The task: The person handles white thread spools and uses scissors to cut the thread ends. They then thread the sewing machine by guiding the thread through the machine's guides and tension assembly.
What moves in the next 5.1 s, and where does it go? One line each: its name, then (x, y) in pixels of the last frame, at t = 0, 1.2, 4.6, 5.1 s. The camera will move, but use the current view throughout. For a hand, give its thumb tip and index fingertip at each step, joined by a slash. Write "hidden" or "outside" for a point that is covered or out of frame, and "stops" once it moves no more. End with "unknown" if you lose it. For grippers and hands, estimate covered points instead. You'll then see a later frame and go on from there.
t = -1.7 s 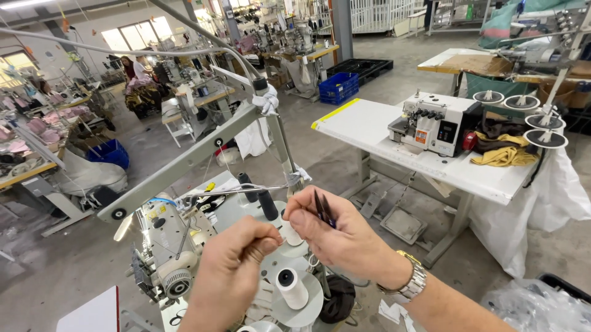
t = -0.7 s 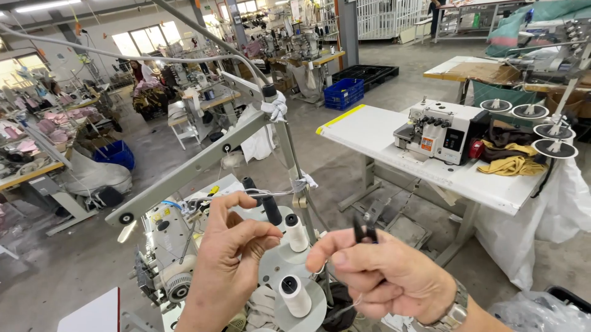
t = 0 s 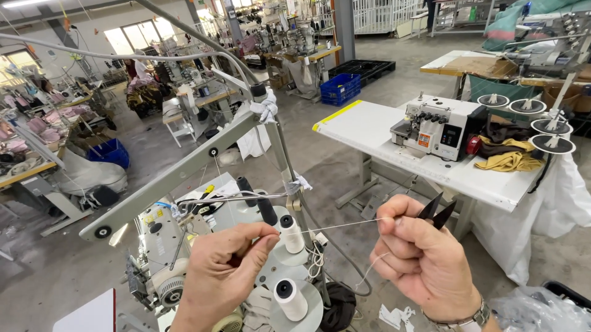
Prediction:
white thread strand: (331, 227) (280, 230) hidden hidden
right hand: (397, 221)/(387, 229) (298, 233)/(289, 234) unknown

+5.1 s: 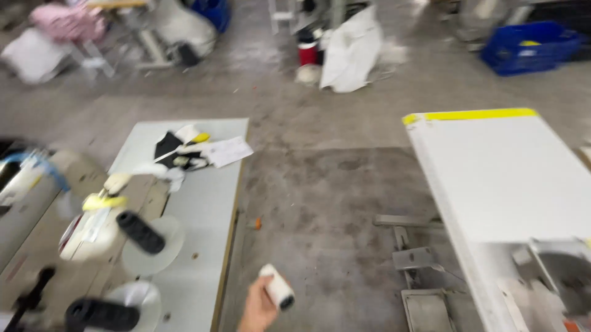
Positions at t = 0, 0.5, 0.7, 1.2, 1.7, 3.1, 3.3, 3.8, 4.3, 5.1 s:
black thread snips: hidden hidden (307, 206) (256, 197) (296, 192) (154, 231) (150, 236) (101, 258) (189, 322) (170, 165)
plain white thread spool: hidden (326, 261) (288, 221) (238, 223) (220, 285) hidden hidden outside outside outside
white thread spool with red label: (276, 286) (192, 242) (187, 241) (193, 241) stops
dark gray thread spool: (103, 314) (103, 314) (103, 314) (103, 314) (103, 314) (103, 314) (103, 314) (49, 291) outside outside
left hand: (272, 274)/(276, 273) (201, 237)/(192, 238) (206, 240)/(185, 252) (235, 227)/(224, 226) (226, 280)/(202, 271) unknown

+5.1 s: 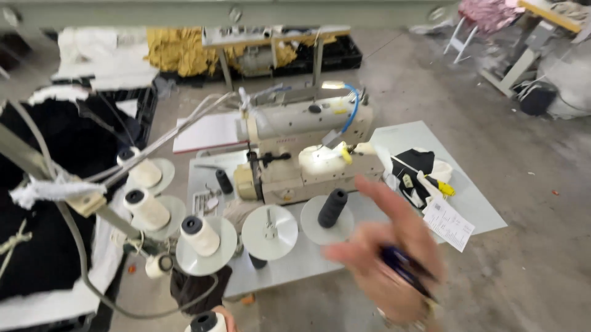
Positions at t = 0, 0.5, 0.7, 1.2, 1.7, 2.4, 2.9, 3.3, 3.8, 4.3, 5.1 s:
black thread snips: (404, 267) (315, 230) (296, 252) (322, 244) (302, 245) (334, 231) (415, 234) (368, 233) (400, 248) (379, 262) (458, 303)
plain white thread spool: (197, 315) (220, 276) (230, 261) (235, 238) (259, 238) (267, 254) (241, 211) (268, 216) stops
white thread strand: hidden hidden hidden hidden hidden (294, 241) (326, 251) (317, 242) (342, 276) (327, 255) hidden
right hand: (328, 251)/(366, 212) (287, 229)/(274, 238) (275, 268)/(261, 250) (290, 253)/(284, 264) (281, 243)/(274, 230) (305, 243)/(309, 246) (396, 263)/(390, 265) (339, 253)/(341, 256) (365, 265)/(359, 274) (353, 270)/(343, 292) (431, 300)/(420, 318)

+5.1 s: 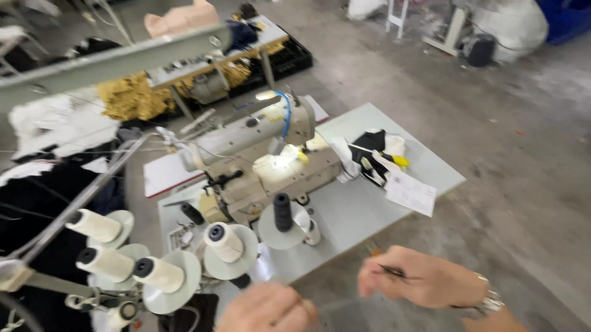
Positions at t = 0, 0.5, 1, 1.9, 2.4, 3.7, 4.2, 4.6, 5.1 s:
black thread snips: (395, 273) (305, 194) (253, 200) (287, 214) (299, 219) (202, 163) (205, 152) (208, 157) (212, 170)
white thread strand: hidden hidden hidden (241, 209) (203, 221) (158, 157) (155, 164) (161, 179) (153, 184)
right hand: (369, 277)/(369, 297) (276, 199)/(251, 174) (213, 211)/(215, 232) (287, 212)/(262, 210) (292, 226)/(290, 212) (159, 164)/(161, 173) (160, 166)/(166, 181) (163, 166)/(181, 184) (157, 196)/(147, 172)

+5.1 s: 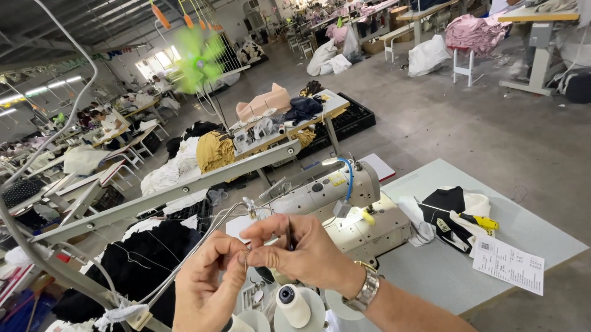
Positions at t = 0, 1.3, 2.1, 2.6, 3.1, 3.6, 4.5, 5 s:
black thread snips: (291, 236) (332, 209) (318, 242) (310, 259) (486, 301) outside outside outside
white thread spool with red label: hidden hidden hidden hidden (386, 294) (386, 297) outside outside
white thread strand: (248, 247) (277, 243) (258, 238) (270, 238) hidden hidden hidden hidden
left hand: (245, 255)/(247, 260) (262, 253)/(264, 245) (252, 245)/(252, 237) (249, 246)/(249, 237) outside (399, 300)/(383, 288) outside outside
right hand: (250, 258)/(244, 238) (299, 216)/(298, 216) (264, 239)/(267, 261) (297, 224)/(292, 258) (482, 281)/(476, 287) outside outside outside

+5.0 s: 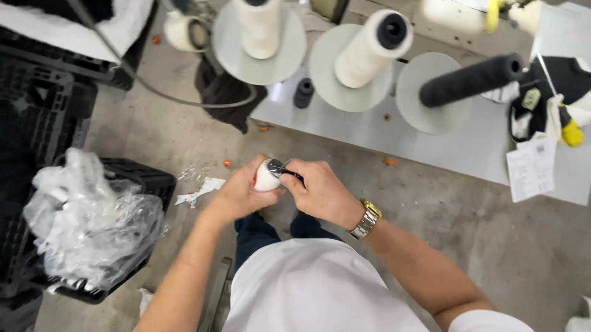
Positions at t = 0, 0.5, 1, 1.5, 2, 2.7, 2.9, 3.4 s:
black thread snips: (292, 174) (289, 192) (303, 181) (330, 191) (330, 194) (333, 182) (322, 176) (277, 177)
white thread spool with red label: (268, 175) (252, 214) (285, 196) (305, 194) (305, 194) (300, 199) (299, 197) (249, 208)
left hand: (281, 197)/(275, 171) (270, 231)/(270, 203) (278, 209)/(271, 180) (309, 207)/(297, 181) (305, 208)/(305, 168) (295, 174)/(310, 165) (278, 167)/(274, 188) (220, 185)/(206, 196)
right hand: (285, 174)/(290, 185) (278, 194)/(282, 204) (296, 182)/(302, 195) (313, 188)/(328, 199) (317, 188)/(324, 192) (314, 179)/(311, 172) (283, 189)/(297, 164) (252, 192)/(247, 173)

